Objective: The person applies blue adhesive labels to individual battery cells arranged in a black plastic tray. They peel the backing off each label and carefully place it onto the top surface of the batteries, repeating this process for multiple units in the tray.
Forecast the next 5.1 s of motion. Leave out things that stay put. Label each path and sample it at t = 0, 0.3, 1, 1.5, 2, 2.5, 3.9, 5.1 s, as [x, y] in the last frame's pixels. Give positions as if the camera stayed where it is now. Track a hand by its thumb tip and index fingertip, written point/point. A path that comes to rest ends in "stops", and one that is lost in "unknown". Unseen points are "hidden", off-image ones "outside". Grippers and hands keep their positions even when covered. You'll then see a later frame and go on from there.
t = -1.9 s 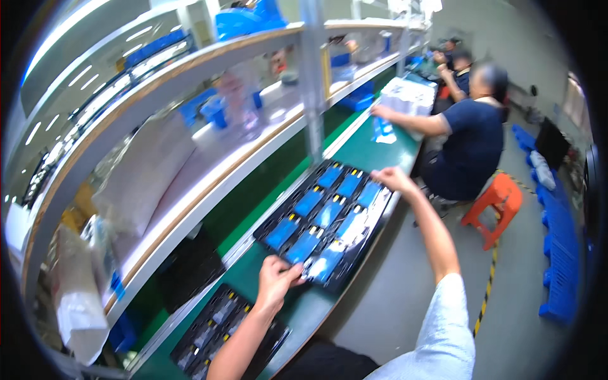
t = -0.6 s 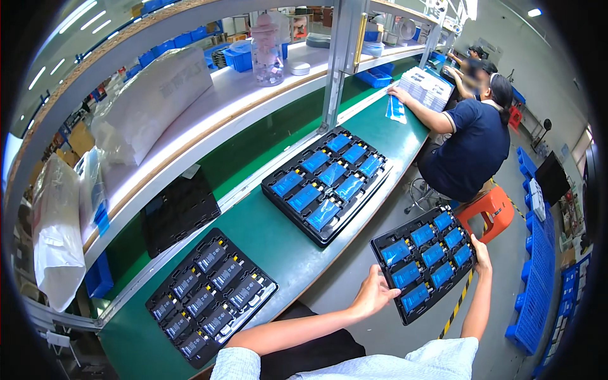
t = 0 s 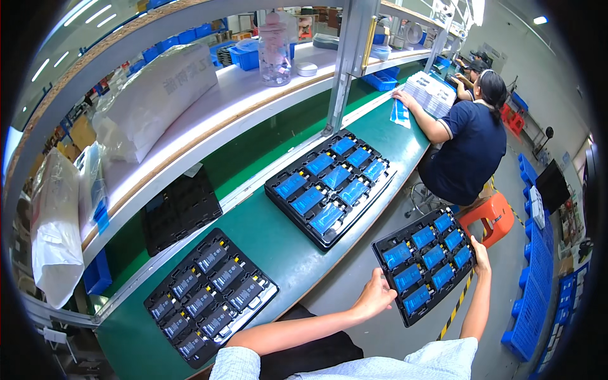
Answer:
black tray of blue-labeled batteries: [430, 258] [428, 248] [423, 237] [419, 227] [410, 217] [343, 184] [336, 178] [336, 178]
left hand: [395, 292]/[388, 274] [393, 284]/[384, 266] [391, 273]/[380, 258] [387, 266]/[376, 252] [378, 256]/[366, 243] [307, 211]/[298, 214] [179, 242]/[176, 236] [96, 216]/[93, 214]
right hand: [473, 236]/[464, 242] [468, 224]/[460, 230] [462, 212]/[455, 218] [457, 200]/[451, 205] [447, 185]/[442, 192] [387, 151]/[388, 163] [246, 242]/[260, 243] [242, 236]/[252, 238]

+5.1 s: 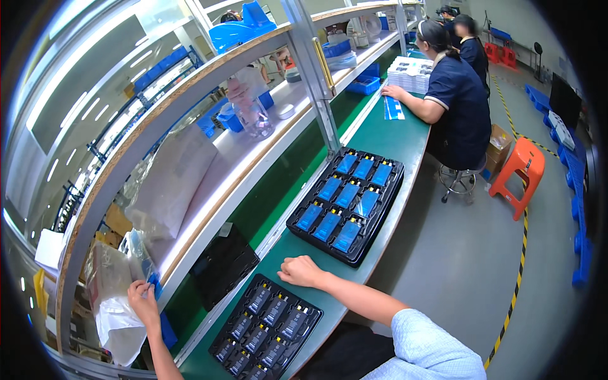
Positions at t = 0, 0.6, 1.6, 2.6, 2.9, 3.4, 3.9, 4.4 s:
long clear label backing strip: hidden hidden [143, 264] [260, 286] [273, 297] [268, 319] [267, 353] [260, 377]
blue adhesive label: hidden hidden hidden [304, 312] [318, 312] [325, 313] [297, 378] outside
left hand: [150, 288]/[146, 286] [155, 291]/[151, 288] [160, 289]/[155, 285] [170, 304]/[155, 287] [298, 310]/[301, 288] [306, 316]/[304, 306] [304, 364]/[304, 354] outside
right hand: [281, 274]/[292, 274] [285, 272]/[295, 271] [161, 275]/[178, 280] [321, 300]/[330, 306] [333, 302]/[341, 306] [331, 297]/[341, 302] [320, 366]/[317, 363] [301, 379]/[299, 377]

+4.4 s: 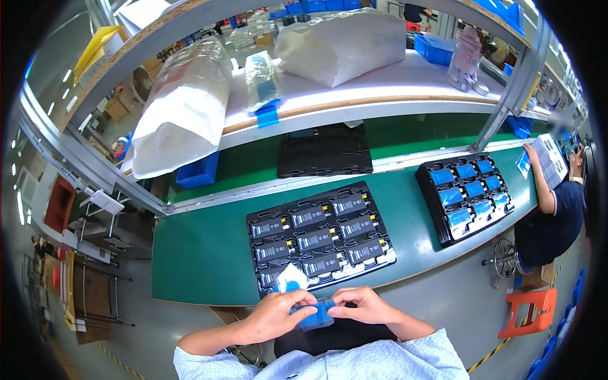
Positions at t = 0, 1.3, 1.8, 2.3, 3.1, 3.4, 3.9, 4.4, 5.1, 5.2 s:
long clear label backing strip: [293, 283] [278, 243] [284, 244] [285, 242] [286, 239] [287, 239] [301, 238] [301, 248] [331, 265] [321, 268]
blue adhesive label: [319, 313] [356, 208] stops
blue adhesive label: hidden hidden hidden hidden hidden hidden [346, 266] [356, 257] [347, 254] [352, 252]
left hand: [315, 311]/[312, 303] [333, 234]/[329, 227] [336, 238]/[334, 222] [337, 236]/[334, 224] [338, 234]/[341, 216] [337, 236]/[343, 218] [363, 245]/[368, 229] [348, 256]/[353, 251] [347, 248]/[345, 243] [349, 248]/[342, 243]
right hand: [331, 312]/[327, 307] [368, 202]/[370, 208] [370, 207]/[372, 211] [368, 208]/[370, 211] [368, 208]/[370, 212] [368, 211]/[372, 212] [357, 269]/[355, 257] [374, 265]/[368, 263] [359, 255]/[358, 252] [370, 253]/[368, 253]

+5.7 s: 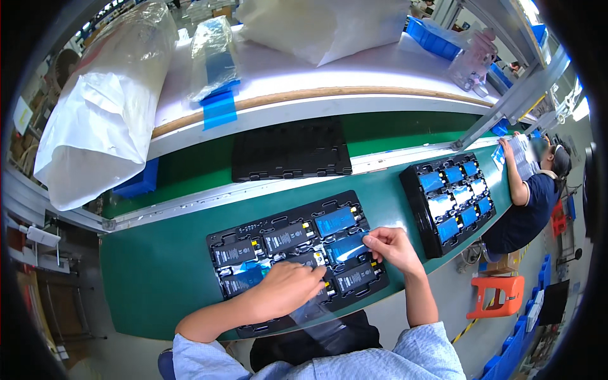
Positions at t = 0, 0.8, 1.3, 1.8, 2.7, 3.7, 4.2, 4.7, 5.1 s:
long clear label backing strip: [258, 273] [262, 272] [266, 270] [270, 276] [318, 319] [338, 329] [327, 327] [327, 324] [332, 325]
blue adhesive label: hidden hidden hidden hidden [341, 306] [363, 279] [356, 277] stops
left hand: [322, 288]/[318, 274] [320, 280]/[321, 263] [312, 277]/[328, 257] [325, 290]/[333, 276] [342, 302]/[348, 294] [333, 320]/[327, 307] [320, 307]/[326, 288] [322, 302]/[325, 286] [314, 305]/[336, 282]
right hand: [365, 239]/[365, 244] [360, 242]/[360, 245] [357, 243]/[361, 245] [353, 269]/[360, 255] [348, 307]/[352, 304] [380, 273]/[379, 275] [369, 272]/[370, 275] stops

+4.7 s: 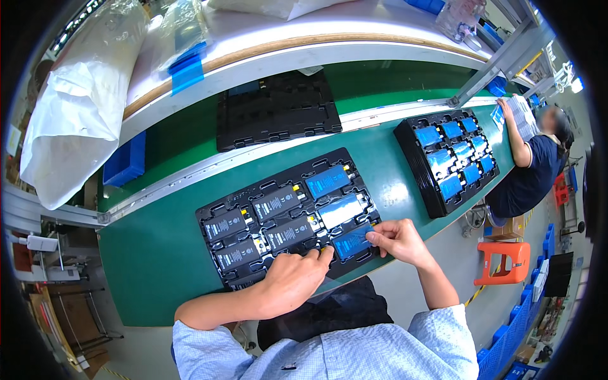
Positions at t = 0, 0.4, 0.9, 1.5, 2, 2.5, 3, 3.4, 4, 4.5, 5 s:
long clear label backing strip: [328, 294] [333, 295] [339, 299] [334, 302] [342, 289] [332, 289] [319, 309] hidden hidden hidden hidden
blue adhesive label: hidden hidden hidden [346, 307] [358, 281] [345, 280] [329, 301] [349, 299] [375, 294] [385, 279] [482, 236]
left hand: [320, 271]/[323, 253] [312, 274]/[334, 248] [326, 286]/[339, 272] [324, 297]/[339, 291] [350, 284]/[365, 271] [338, 282]/[342, 271] [320, 299]/[327, 291] [340, 312]/[335, 307] [383, 303]/[372, 301] [378, 292]/[363, 296] [349, 298]/[348, 286]
right hand: [368, 235]/[370, 238] [367, 235]/[369, 237] [362, 267]/[366, 247] [361, 318]/[353, 311] [362, 274]/[350, 268] [352, 285]/[344, 275] [334, 307]/[330, 292] [348, 311]/[339, 299] [376, 296]/[372, 290] [397, 280]/[388, 273] [490, 242]/[490, 235]

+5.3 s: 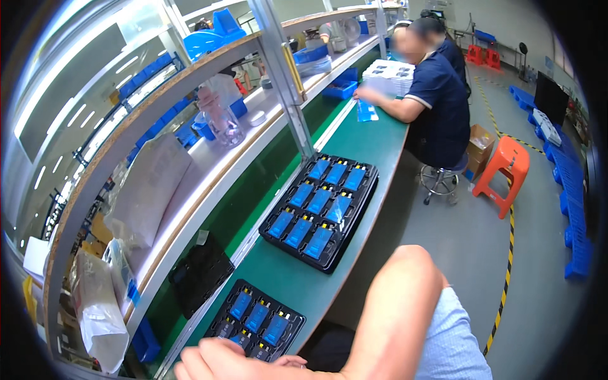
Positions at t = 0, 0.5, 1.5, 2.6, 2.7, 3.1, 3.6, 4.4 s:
blue adhesive label: [292, 196] [280, 95] [263, 311] [266, 310] [267, 310] [268, 310] [271, 309] [277, 310]
left hand: [302, 373]/[303, 359] [313, 376]/[321, 360] [328, 376]/[331, 374] [320, 374]/[321, 370] [321, 374]/[321, 371] [322, 373]/[323, 367] [318, 377]/[317, 374] [214, 375]/[215, 372]
right hand: outside [296, 95]/[296, 99] [275, 301]/[272, 305] [282, 297]/[280, 303] [283, 298]/[280, 303] [284, 298]/[281, 303] stops

